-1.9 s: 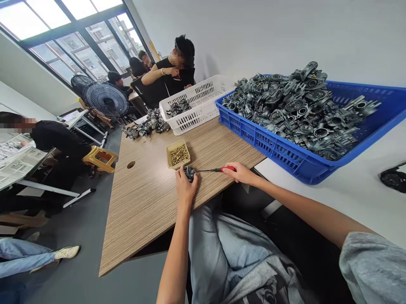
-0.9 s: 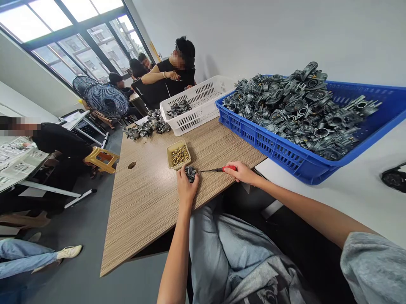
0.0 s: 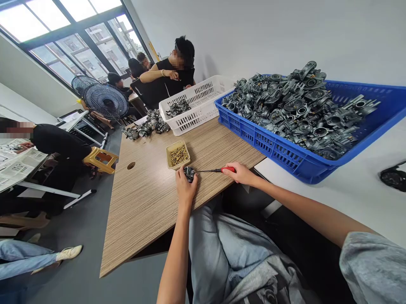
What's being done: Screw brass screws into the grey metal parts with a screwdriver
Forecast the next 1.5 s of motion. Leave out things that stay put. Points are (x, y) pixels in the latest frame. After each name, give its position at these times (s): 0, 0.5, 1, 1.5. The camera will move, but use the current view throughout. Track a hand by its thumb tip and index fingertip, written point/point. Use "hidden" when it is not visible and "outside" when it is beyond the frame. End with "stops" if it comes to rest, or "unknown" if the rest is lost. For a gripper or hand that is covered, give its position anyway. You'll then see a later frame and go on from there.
right hand: (221, 170)/(229, 175) (221, 170)/(228, 175) (221, 173)/(229, 176) (220, 178)/(225, 179)

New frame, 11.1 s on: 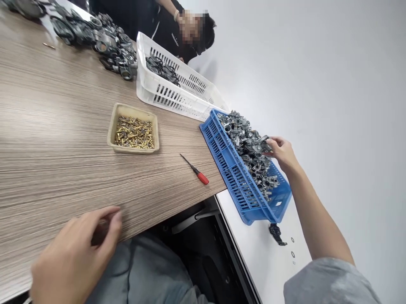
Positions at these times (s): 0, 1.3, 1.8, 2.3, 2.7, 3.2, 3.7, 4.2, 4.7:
grey metal part: (266, 145) (148, 171) (143, 166) stops
right hand: (264, 140)/(265, 140) (177, 176)/(174, 173) (182, 179)/(177, 180) (182, 179)/(179, 182) stops

